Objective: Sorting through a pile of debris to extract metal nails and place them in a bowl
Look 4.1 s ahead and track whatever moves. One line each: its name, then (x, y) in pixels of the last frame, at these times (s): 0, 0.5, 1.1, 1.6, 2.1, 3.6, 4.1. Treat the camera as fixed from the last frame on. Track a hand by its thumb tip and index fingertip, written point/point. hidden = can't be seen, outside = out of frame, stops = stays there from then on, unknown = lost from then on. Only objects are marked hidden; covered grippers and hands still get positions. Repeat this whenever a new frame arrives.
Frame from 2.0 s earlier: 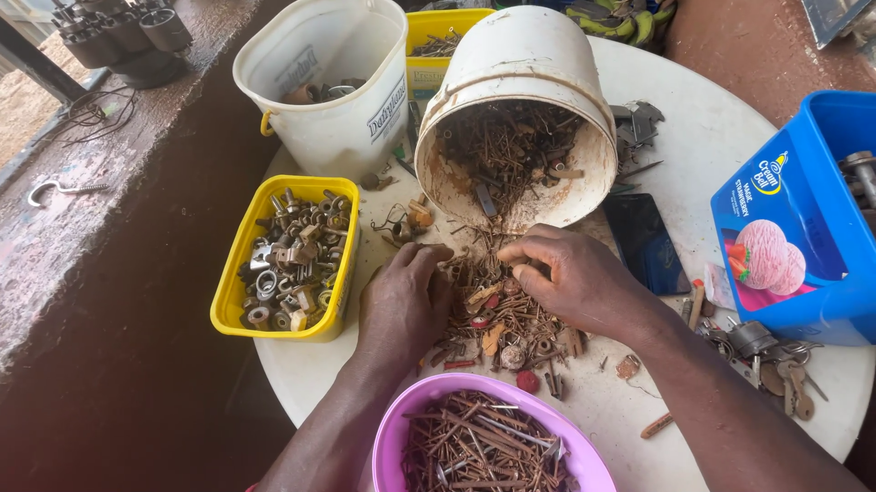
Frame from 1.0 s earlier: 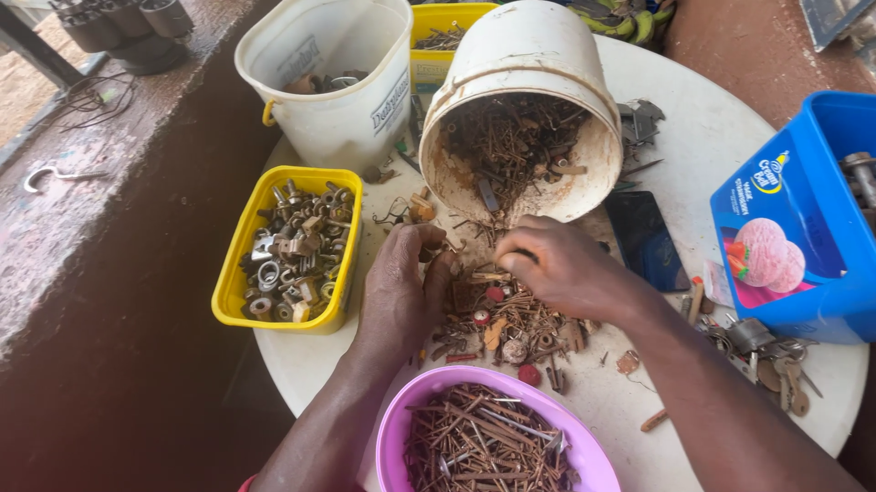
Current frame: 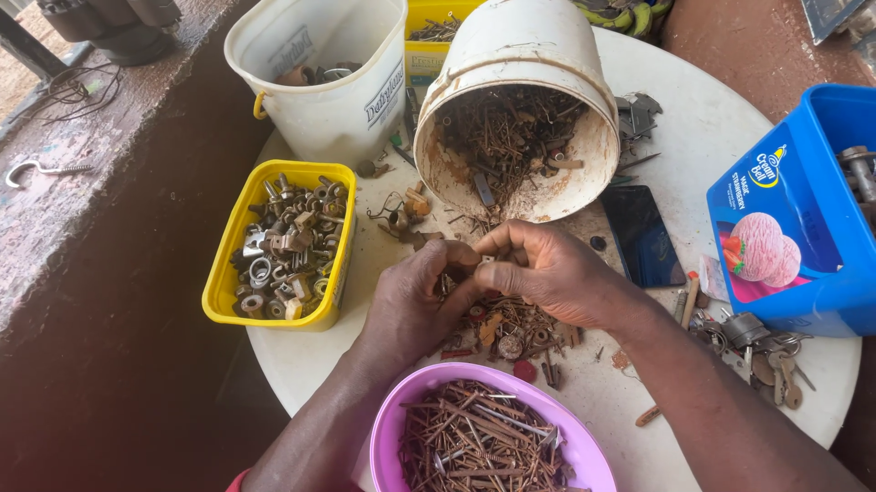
small silver ring washer: (487, 261) hidden hidden (482, 279) hidden hidden hidden
left hand: (486, 282)/(476, 260) (462, 302)/(471, 284) (469, 283)/(471, 277) (479, 265)/(484, 258) (487, 292)/(492, 288) (464, 257)/(468, 252) (485, 284)/(495, 271)
right hand: (488, 267)/(477, 260) (535, 251)/(516, 244) (535, 255)/(510, 248) (507, 257)/(495, 276) (874, 183)/(871, 178) outside (578, 259)/(559, 252)

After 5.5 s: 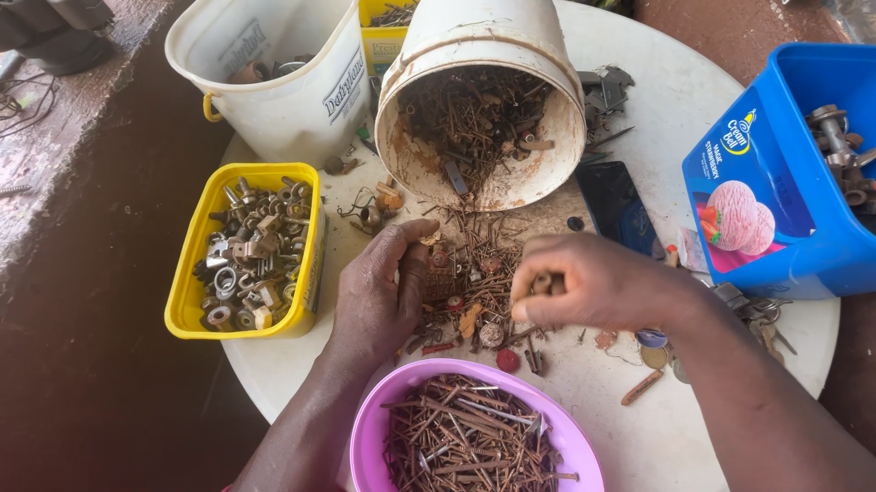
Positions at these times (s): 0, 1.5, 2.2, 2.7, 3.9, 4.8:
flat grey metal strip: (456, 178) (456, 178) (456, 178) (456, 178) (500, 203) (501, 214)
handful of small rusty nuts: (546, 284) (471, 265) (229, 277) hidden hidden hidden
thin rusty nail: hidden hidden (500, 214) (473, 215) hidden hidden
left hand: (421, 242)/(436, 220) (470, 275)/(470, 242) (266, 228)/(261, 205) (363, 241)/(376, 230) (493, 214)/(499, 172) (481, 188)/(498, 188)
right hand: (516, 301)/(519, 308) (474, 277)/(458, 226) (521, 219)/(517, 203) (493, 230)/(489, 215) (512, 216)/(507, 195) (511, 224)/(505, 200)

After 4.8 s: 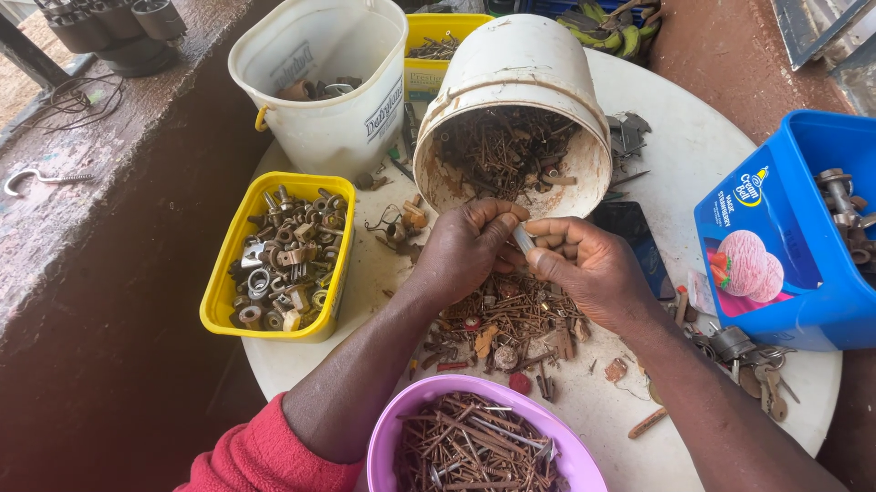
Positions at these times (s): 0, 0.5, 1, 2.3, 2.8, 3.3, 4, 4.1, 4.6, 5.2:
flat grey metal strip: (524, 242) (627, 186) hidden hidden hidden hidden hidden hidden hidden hidden
small silver metal fitting: hidden hidden hidden (496, 303) (520, 267) (521, 258) (507, 270) stops
left hand: (511, 216)/(526, 217) (476, 213)/(508, 205) (460, 234)/(487, 224) (477, 304)/(478, 279) (476, 287)/(484, 278) (488, 272)/(484, 273) (494, 279)/(502, 243) (495, 280)/(502, 241) (494, 279)/(505, 253) (509, 268)/(517, 251)
right hand: (536, 252)/(531, 229) (657, 199)/(643, 185) (841, 203)/(847, 215) (497, 300)/(492, 277) (530, 277)/(528, 261) (536, 262)/(529, 247) (522, 270)/(513, 251) (521, 271)/(512, 252) (522, 272)/(518, 256) (520, 276)/(520, 259)

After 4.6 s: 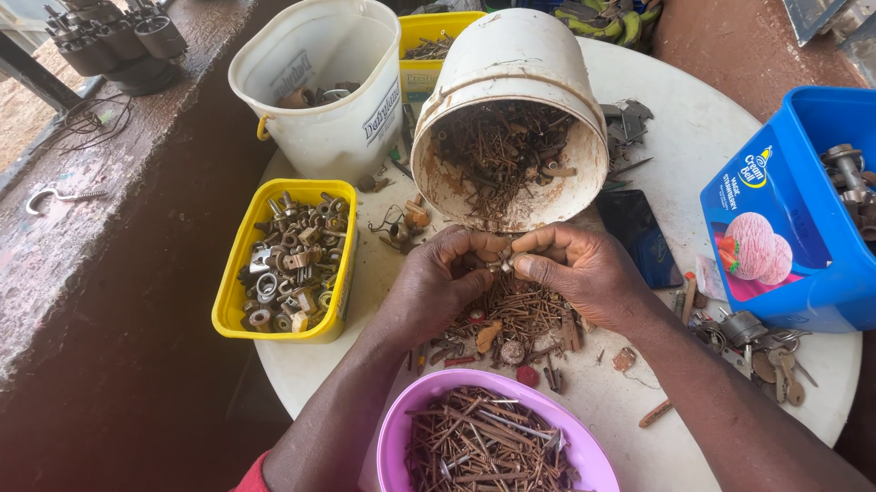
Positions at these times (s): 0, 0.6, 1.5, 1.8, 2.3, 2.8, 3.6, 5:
short rusty bolt: hidden hidden hidden hidden hidden (514, 195) (436, 202) hidden
left hand: (491, 272)/(502, 246) (503, 260)/(510, 242) (349, 250)/(358, 222) (496, 193)/(492, 204) (501, 202)/(520, 189) (513, 196)/(529, 179) (473, 203)/(472, 170) (520, 130)/(482, 131)
right hand: (520, 264)/(516, 248) (518, 268)/(518, 251) (546, 238)/(543, 234) (544, 236)/(545, 227) (555, 229)/(552, 222) (551, 234)/(550, 225) (564, 223)/(560, 216) (524, 254)/(520, 250)

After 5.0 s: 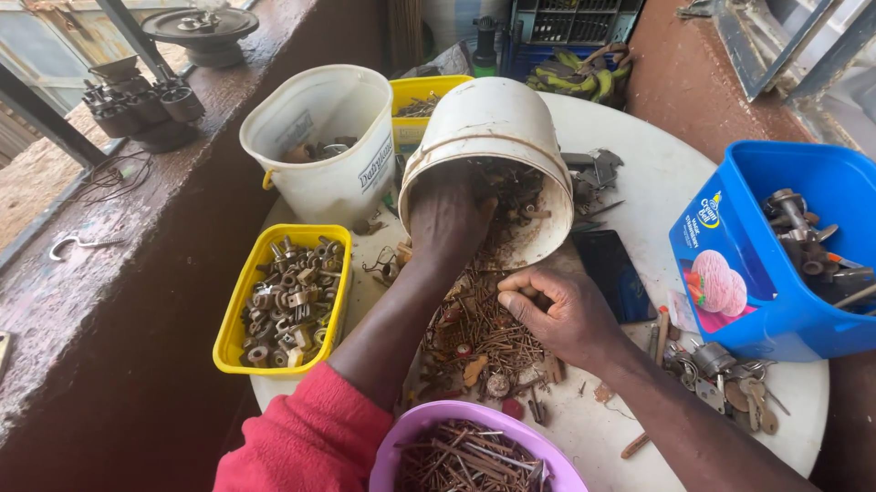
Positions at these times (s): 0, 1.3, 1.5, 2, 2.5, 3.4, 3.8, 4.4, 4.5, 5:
left hand: (498, 178)/(465, 178) (460, 221)/(473, 208) (452, 226)/(476, 217) (481, 232)/(474, 195) (500, 275)/(492, 249) (446, 300)/(469, 262) (465, 289)/(481, 256) (459, 281)/(479, 239) (460, 286)/(481, 240) (472, 281)/(487, 258)
right hand: (504, 288)/(500, 285) (527, 279)/(519, 274) (544, 287)/(535, 276) (523, 288)/(513, 285) (521, 293)/(515, 286) (508, 299)/(499, 298) (505, 322)/(481, 289) (518, 329)/(512, 315) (518, 328)/(514, 320) (523, 300)/(515, 297)

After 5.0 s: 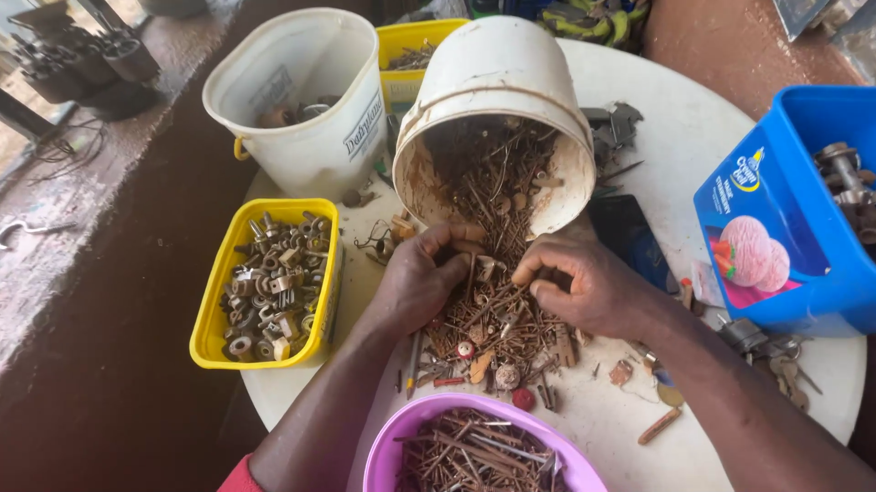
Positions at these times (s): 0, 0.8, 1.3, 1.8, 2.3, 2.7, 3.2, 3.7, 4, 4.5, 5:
rusty metal clamp: (485, 269) (491, 253) (514, 254) (514, 237) (497, 239) (491, 243) (502, 244) (505, 251) (495, 248) stops
long silver screw: (509, 325) (509, 325) (509, 325) (509, 325) (509, 325) (509, 325) (509, 325) (509, 325) (506, 321) (516, 255) (520, 255)
left hand: (470, 259)/(486, 233) (485, 266)/(483, 250) (479, 245)/(487, 236) (498, 235)/(508, 216) (487, 229)/(501, 199) (480, 233)/(506, 203) (488, 232)/(507, 215) (491, 251)/(507, 229) (482, 242)/(500, 222) (477, 237)/(490, 218) (477, 245)/(484, 228)
right hand: (528, 280)/(519, 277) (511, 251)/(507, 240) (526, 246)/(520, 233) (529, 229)/(515, 218) (514, 223)/(502, 210) (506, 230)/(493, 220) (513, 245)/(497, 228) (526, 258)/(519, 246) (504, 323)/(506, 304) (530, 268)/(512, 244) (528, 269)/(511, 230)

